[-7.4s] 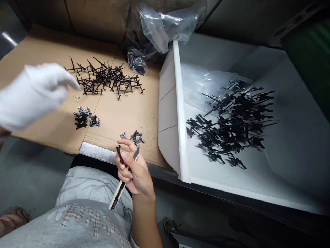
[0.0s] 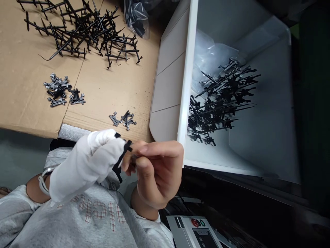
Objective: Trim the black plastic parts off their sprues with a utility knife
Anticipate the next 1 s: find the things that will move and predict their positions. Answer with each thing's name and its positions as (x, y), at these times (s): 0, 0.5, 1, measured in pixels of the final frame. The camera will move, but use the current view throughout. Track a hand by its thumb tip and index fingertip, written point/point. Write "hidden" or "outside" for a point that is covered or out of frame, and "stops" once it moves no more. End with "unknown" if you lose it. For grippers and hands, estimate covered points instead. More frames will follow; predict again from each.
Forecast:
right hand: (129, 159)/(131, 153) (110, 174)/(130, 159) (109, 173)/(128, 157)

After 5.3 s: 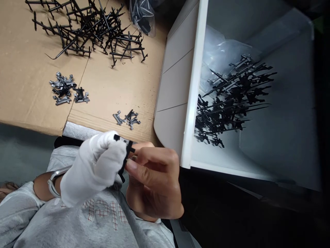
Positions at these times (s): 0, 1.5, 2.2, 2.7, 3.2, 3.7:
utility knife: (129, 165) (126, 173) (133, 160) (132, 163) (129, 164) (139, 161)
small black plastic part: (125, 156) (124, 157) (129, 158) (128, 160) (124, 147) hidden
left hand: (144, 136)/(110, 160) (139, 134)/(108, 170) (134, 142)/(112, 168) (130, 144)/(110, 166) (121, 137)/(107, 160) unknown
right hand: (133, 161)/(120, 164) (133, 163)/(119, 167) (136, 152)/(143, 154) (132, 150)/(143, 149) (132, 154)/(143, 147) (139, 143)/(150, 139)

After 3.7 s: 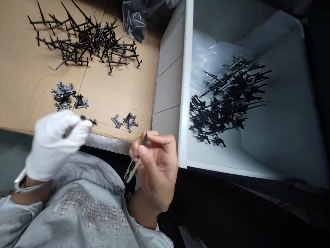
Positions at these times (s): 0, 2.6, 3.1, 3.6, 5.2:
utility knife: (136, 162) hidden (130, 164) (135, 159) (118, 167)
small black plastic part: (119, 122) hidden hidden (121, 145) hidden

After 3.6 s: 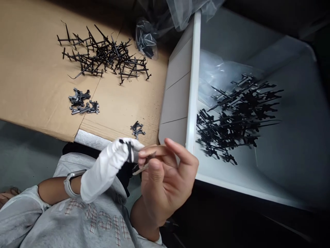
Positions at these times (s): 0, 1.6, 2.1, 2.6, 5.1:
utility knife: (143, 164) (128, 169) hidden hidden hidden
small black plastic part: (129, 150) hidden hidden (121, 159) hidden
right hand: (152, 157)/(170, 141) (122, 175)/(134, 152) unknown

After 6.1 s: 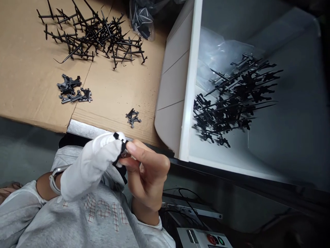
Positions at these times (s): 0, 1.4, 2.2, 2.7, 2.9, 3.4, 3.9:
utility knife: hidden (126, 150) (139, 151) (135, 153) (130, 152) (130, 157) (141, 163)
small black plastic part: (121, 148) (120, 148) (127, 143) (123, 142) (113, 134) (70, 87) hidden
left hand: (118, 144)/(130, 150) (115, 141)/(121, 158) (118, 127)/(111, 158) (118, 138)/(112, 155) (104, 124)/(99, 143) (65, 80)/(55, 95) (125, 115)/(131, 106)

